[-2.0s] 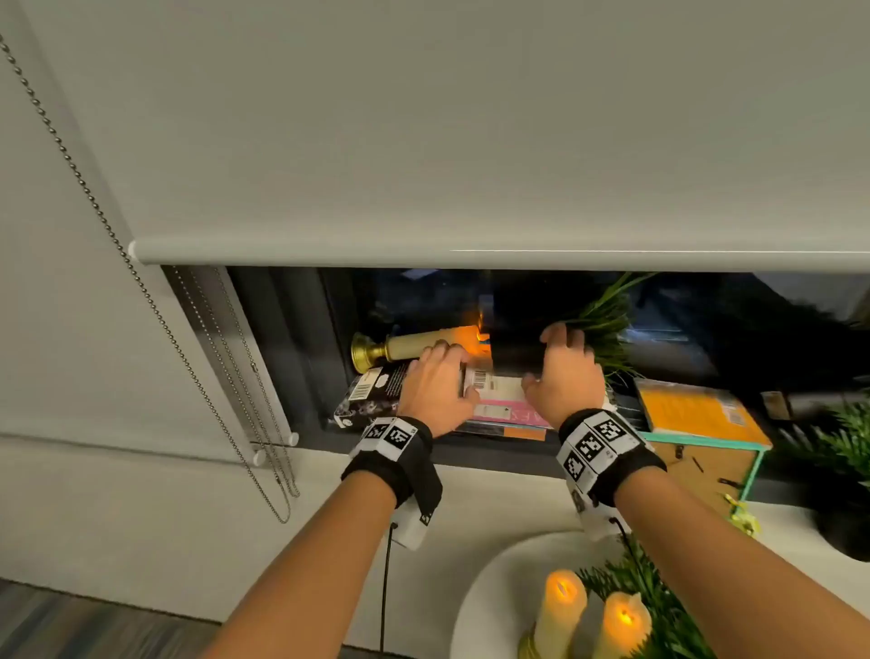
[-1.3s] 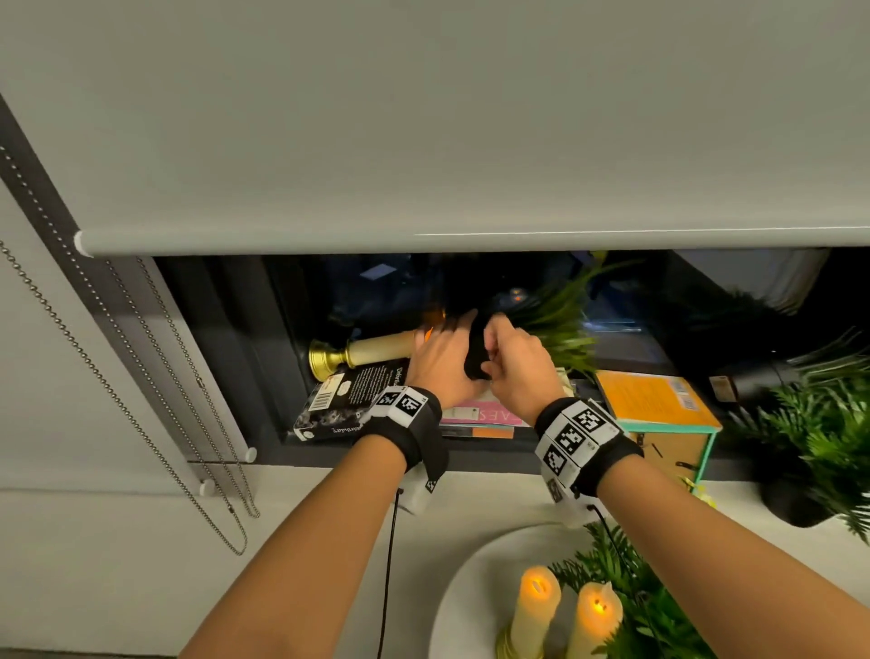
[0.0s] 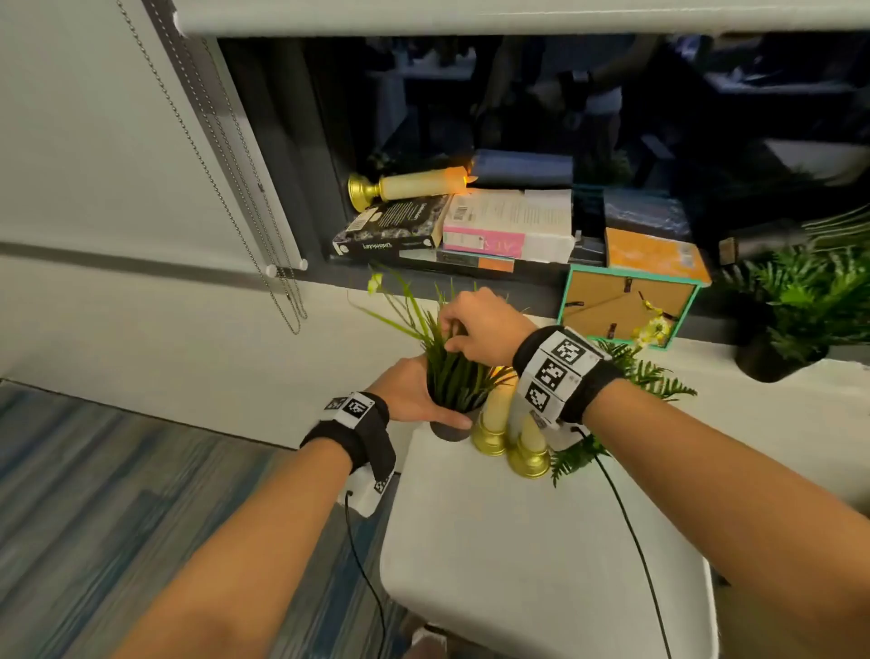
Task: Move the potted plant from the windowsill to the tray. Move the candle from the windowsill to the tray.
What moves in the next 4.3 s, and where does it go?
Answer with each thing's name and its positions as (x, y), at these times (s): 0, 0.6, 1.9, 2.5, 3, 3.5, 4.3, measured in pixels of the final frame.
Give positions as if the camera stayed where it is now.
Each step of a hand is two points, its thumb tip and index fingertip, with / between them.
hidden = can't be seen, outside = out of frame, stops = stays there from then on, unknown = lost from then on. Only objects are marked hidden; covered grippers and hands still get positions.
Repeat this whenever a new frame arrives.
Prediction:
potted grass plant in black pot: (454, 383) (471, 450) (477, 435) stops
LED candle with gold base: (412, 185) (412, 185) (412, 185) (420, 189) (426, 170) (466, 211) (529, 458)
left hand: (473, 421)/(457, 375) (477, 444)/(467, 434) (411, 235)/(415, 223) (419, 197)/(422, 173) (431, 190)/(429, 161) (489, 218)/(481, 181) (451, 341)/(460, 332)
right hand: (448, 346)/(452, 343) (469, 422)/(465, 418) (464, 238)/(464, 218) (471, 214)/(476, 182) (448, 156)/(470, 126) (457, 171)/(490, 156) (509, 441)/(503, 398)

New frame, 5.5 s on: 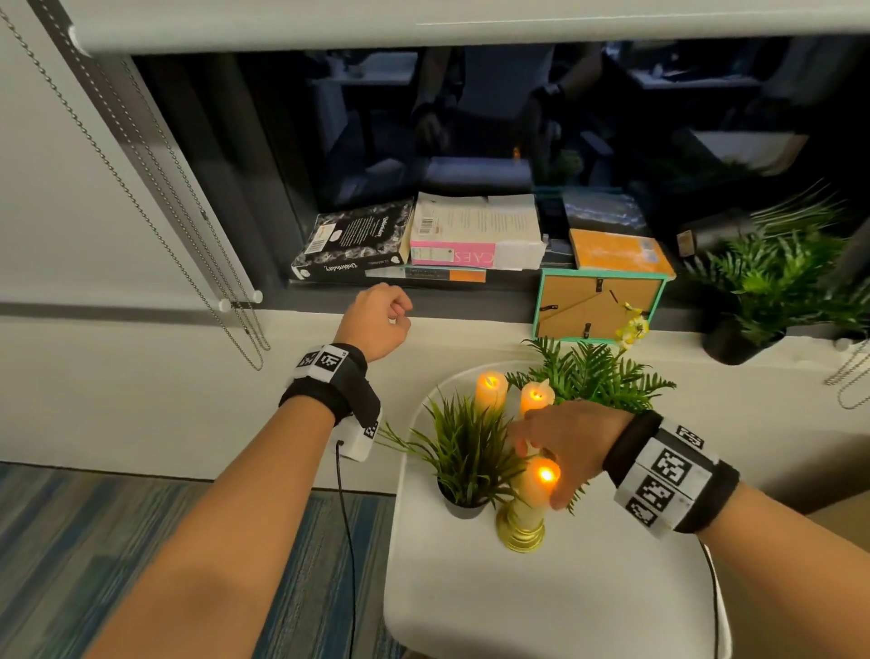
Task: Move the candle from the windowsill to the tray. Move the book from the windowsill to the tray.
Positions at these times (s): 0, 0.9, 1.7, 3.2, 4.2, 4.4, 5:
black paperback book: (353, 242) (353, 242) (349, 220) (381, 172) outside (795, 587) (734, 566)
thick pink and white book: (477, 231) (477, 231) (477, 221) (502, 143) (798, 326) (789, 333) (731, 340)
left hand: (401, 318)/(409, 311) (390, 275)/(387, 225) (379, 269)/(381, 218) (369, 193)/(355, 156) (715, 466)/(692, 396) (677, 487)/(652, 419) (640, 485)/(636, 422)
right hand: (550, 503)/(519, 450) (437, 276)/(434, 214) (469, 252)/(458, 206) (505, 180)/(540, 131) (774, 344)/(806, 291) (767, 354)/(794, 309) (715, 369)/(730, 310)

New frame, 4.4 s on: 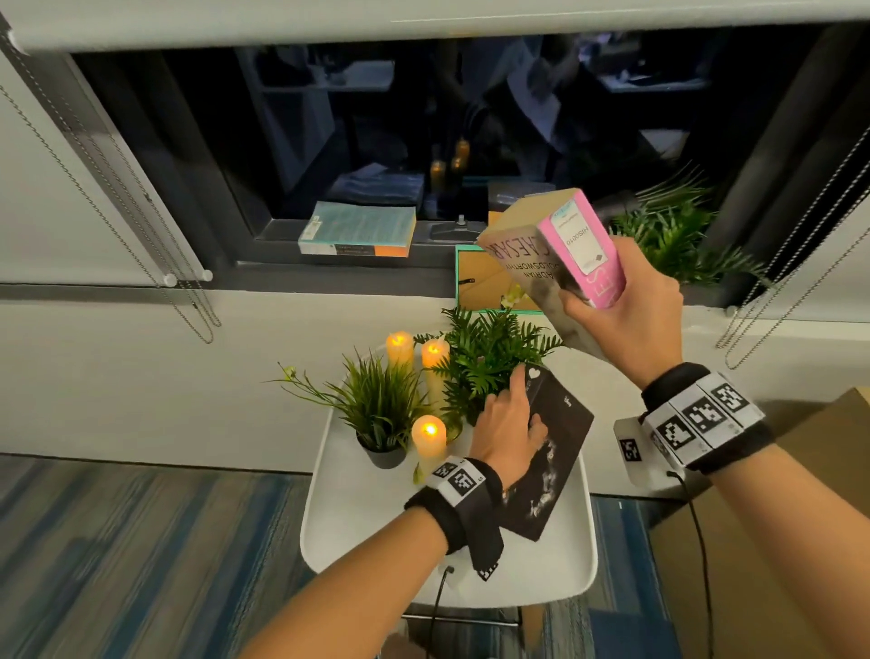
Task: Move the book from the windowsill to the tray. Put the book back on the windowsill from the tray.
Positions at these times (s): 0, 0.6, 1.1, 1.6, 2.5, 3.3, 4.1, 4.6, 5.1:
black paperback book: (546, 451) (543, 462) (524, 470) (499, 461) (499, 461) hidden hidden hidden hidden
thick pink and white book: (555, 261) (523, 273) (512, 275) (505, 281) (429, 185) (241, 164) (245, 172) (257, 179) (242, 180)
left hand: (534, 416)/(519, 362) (524, 426)/(525, 374) (499, 430)/(514, 390) (486, 449)/(497, 405) (384, 208)/(388, 203) (238, 135)/(234, 144) (256, 164)/(237, 156) (281, 228)/(265, 221) (267, 227)/(251, 223)
right hand: (553, 283)/(588, 251) (526, 301)/(551, 257) (520, 303)/(543, 256) (512, 311)/(534, 266) (443, 227)/(459, 167) (239, 205)/(239, 141) (260, 191)/(240, 135) (281, 184)/(241, 137) (264, 187)/(222, 128)

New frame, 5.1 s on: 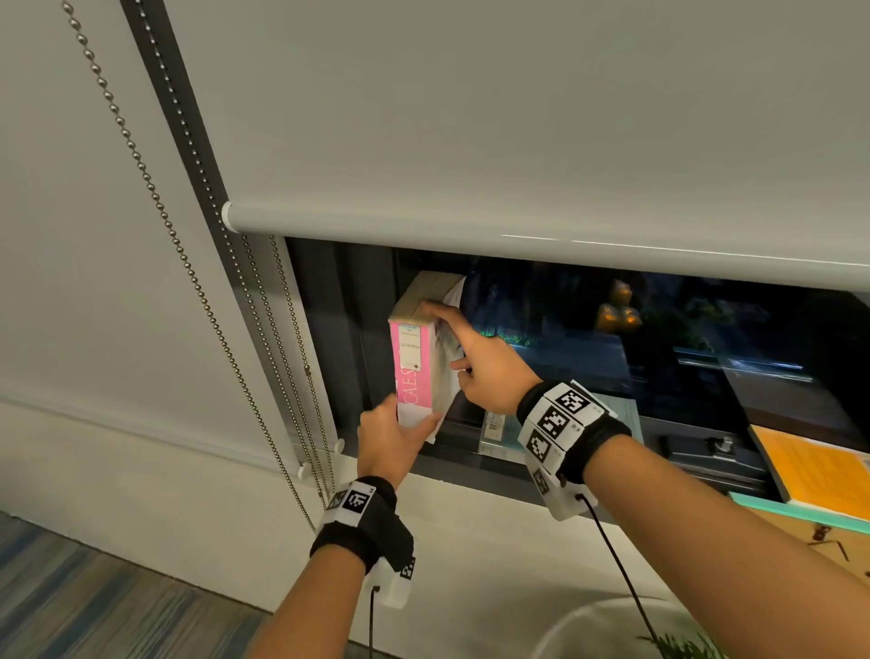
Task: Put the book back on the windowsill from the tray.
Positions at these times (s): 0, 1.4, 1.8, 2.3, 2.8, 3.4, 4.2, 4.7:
teal book with orange and grey spine: (506, 432) (506, 432) (575, 434) (593, 419) (556, 405) (523, 396) (464, 366) (450, 360)
left hand: (439, 412)/(413, 395) (503, 434)/(502, 413) (522, 472)/(540, 414) (530, 432)/(529, 403) (515, 447)/(508, 417) (427, 388)/(392, 355) (443, 397)/(412, 363) (428, 407)/(409, 371)
right hand: (457, 372)/(426, 298) (568, 425)/(562, 416) (607, 504)/(598, 422) (637, 414)/(622, 376) (594, 363)/(560, 330) (507, 369)/(517, 321) (441, 352)/(459, 296) (425, 367)/(451, 298)

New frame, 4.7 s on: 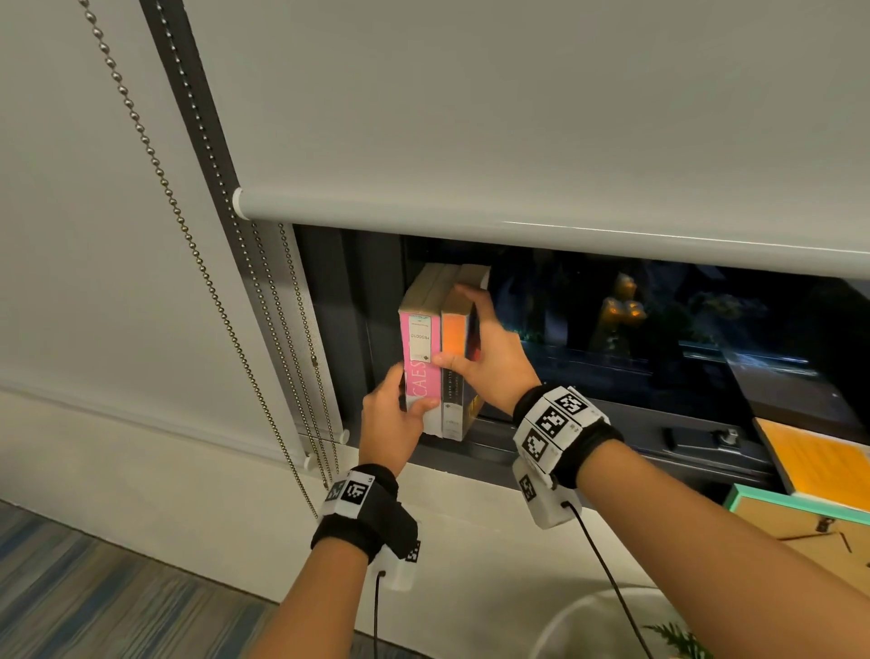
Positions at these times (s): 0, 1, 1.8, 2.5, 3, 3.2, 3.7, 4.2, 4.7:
left hand: (435, 399)/(415, 363) (428, 357)/(389, 296) (428, 375)/(383, 311) (415, 404)/(406, 403) (585, 577)/(604, 579) outside outside outside outside
right hand: (432, 358)/(458, 290) (438, 362)/(455, 288) (447, 375)/(480, 302) (496, 386)/(518, 384) (795, 547)/(818, 543) outside outside outside outside

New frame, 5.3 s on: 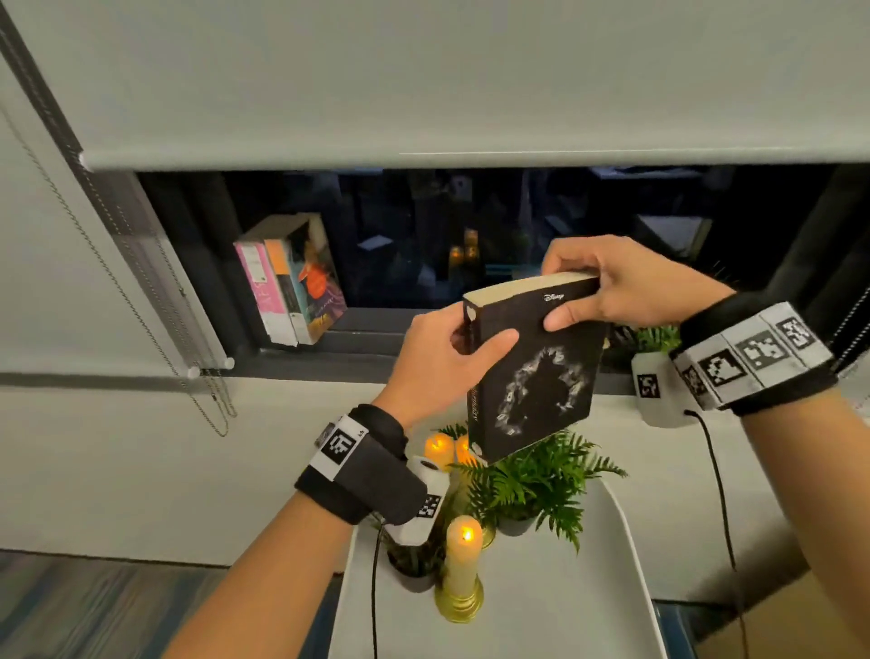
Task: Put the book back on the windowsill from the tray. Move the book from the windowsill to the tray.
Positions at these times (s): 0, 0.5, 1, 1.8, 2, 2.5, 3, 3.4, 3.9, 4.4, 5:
black paperback book: (536, 367) (379, 304) (333, 252) (308, 274) (307, 273) (320, 280) (318, 280) (321, 273) stops
thin orange book: (564, 324) (564, 324) (564, 324) (564, 324) (564, 324) (564, 324) (564, 324) (564, 324) (564, 324) (568, 325) (589, 296)
left hand: (510, 328)/(502, 309) (381, 264)/(369, 260) (345, 248)/(339, 251) (286, 297)/(251, 267) (279, 298)/(243, 268) (283, 295)/(280, 293) (263, 308)/(248, 290) (319, 296)/(322, 289) (442, 317)/(451, 318) (467, 333)/(466, 322) (371, 307)/(365, 295)
right hand: (542, 326)/(549, 293) (382, 289)/(375, 216) (319, 275)/(356, 204) (281, 296)/(322, 246) (283, 298)/(324, 247) (301, 314)/(329, 279) (316, 328)/(341, 275) (380, 312)/(398, 283) (502, 333)/(525, 314) (514, 339)/(534, 303) (540, 288)/(533, 276)

